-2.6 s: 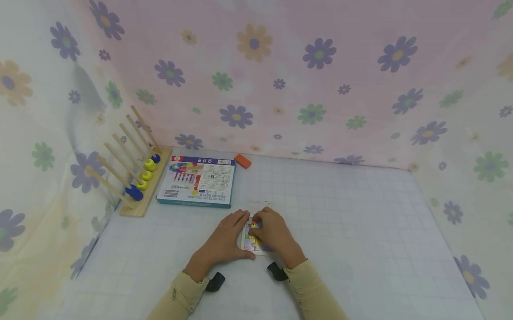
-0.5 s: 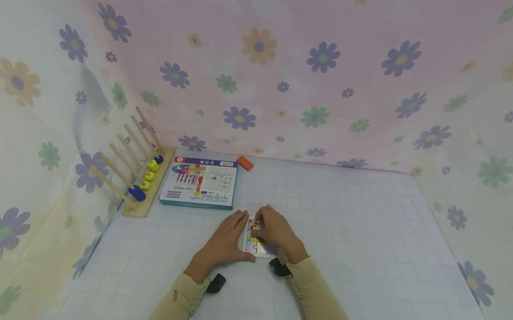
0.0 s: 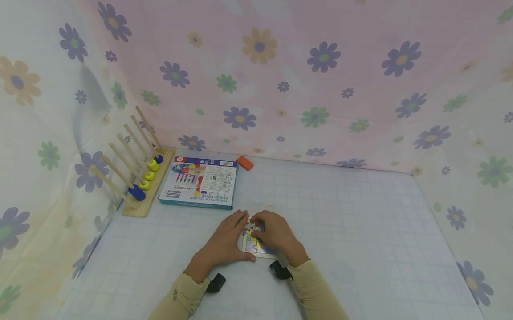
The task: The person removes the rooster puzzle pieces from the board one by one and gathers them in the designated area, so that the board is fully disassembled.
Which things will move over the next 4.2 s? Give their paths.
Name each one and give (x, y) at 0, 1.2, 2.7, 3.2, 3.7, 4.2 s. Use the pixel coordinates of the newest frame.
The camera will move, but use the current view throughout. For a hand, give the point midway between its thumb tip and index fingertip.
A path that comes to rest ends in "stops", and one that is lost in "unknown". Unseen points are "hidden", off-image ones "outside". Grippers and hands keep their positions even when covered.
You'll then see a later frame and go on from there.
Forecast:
rooster head puzzle piece: (252, 226) (255, 229) (282, 190) stops
right hand: (255, 230) (259, 233) (289, 191) (290, 190) (285, 209) (270, 231)

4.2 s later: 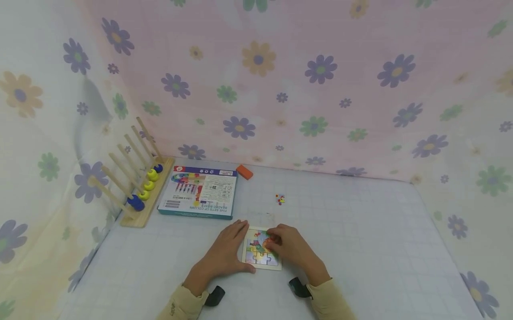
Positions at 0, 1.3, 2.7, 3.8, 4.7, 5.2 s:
light blue sky puzzle piece: (263, 236) (263, 238) (263, 237) (263, 237) (264, 235) (270, 226)
right hand: (270, 240) (269, 242) (269, 241) (268, 239) (267, 235) (277, 227)

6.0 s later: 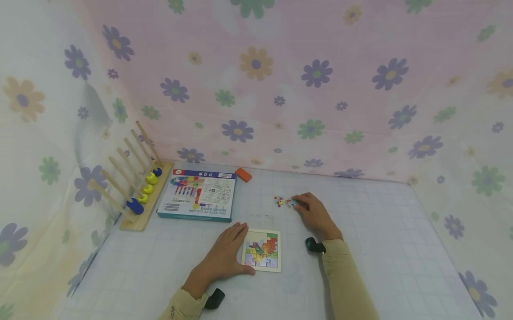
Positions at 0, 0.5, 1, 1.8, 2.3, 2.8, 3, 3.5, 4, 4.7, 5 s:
green and red corner puzzle piece: (273, 239) (273, 239) (273, 239) (273, 239) (273, 239) (273, 239) (273, 238) (272, 239) (273, 239) (275, 239) (284, 231)
right hand: (299, 203) (297, 201) (297, 201) (300, 200) (294, 219) (281, 242) (280, 244) (279, 244) (277, 243) (279, 238) (290, 232)

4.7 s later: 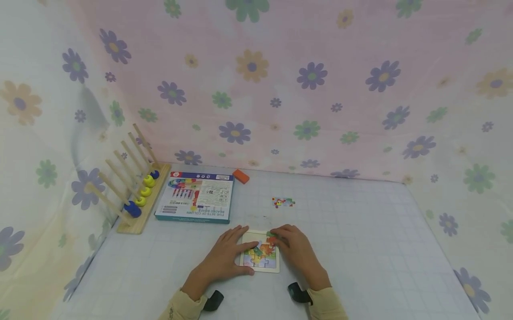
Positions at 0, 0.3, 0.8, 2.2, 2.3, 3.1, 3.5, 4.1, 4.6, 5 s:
green and red corner puzzle piece: (273, 239) (282, 232) (299, 215) (300, 203) stops
right hand: (277, 238) (287, 232) (305, 215) (308, 202) (309, 202) (304, 214) (282, 230) (256, 252) stops

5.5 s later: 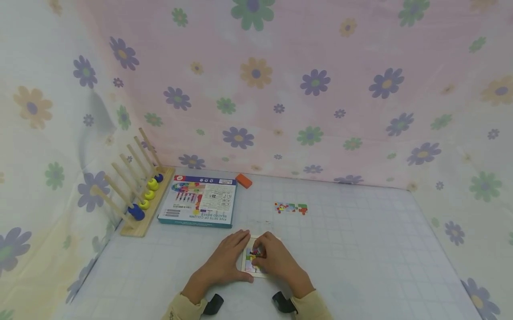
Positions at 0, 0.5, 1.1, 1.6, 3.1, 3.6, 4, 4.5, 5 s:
rooster chest puzzle piece: (252, 255) (253, 254) (254, 254) (261, 245) (282, 218) stops
right hand: (257, 258) (256, 257) (256, 255) (264, 243) (285, 220) (286, 221) (282, 233) (267, 253) (264, 257)

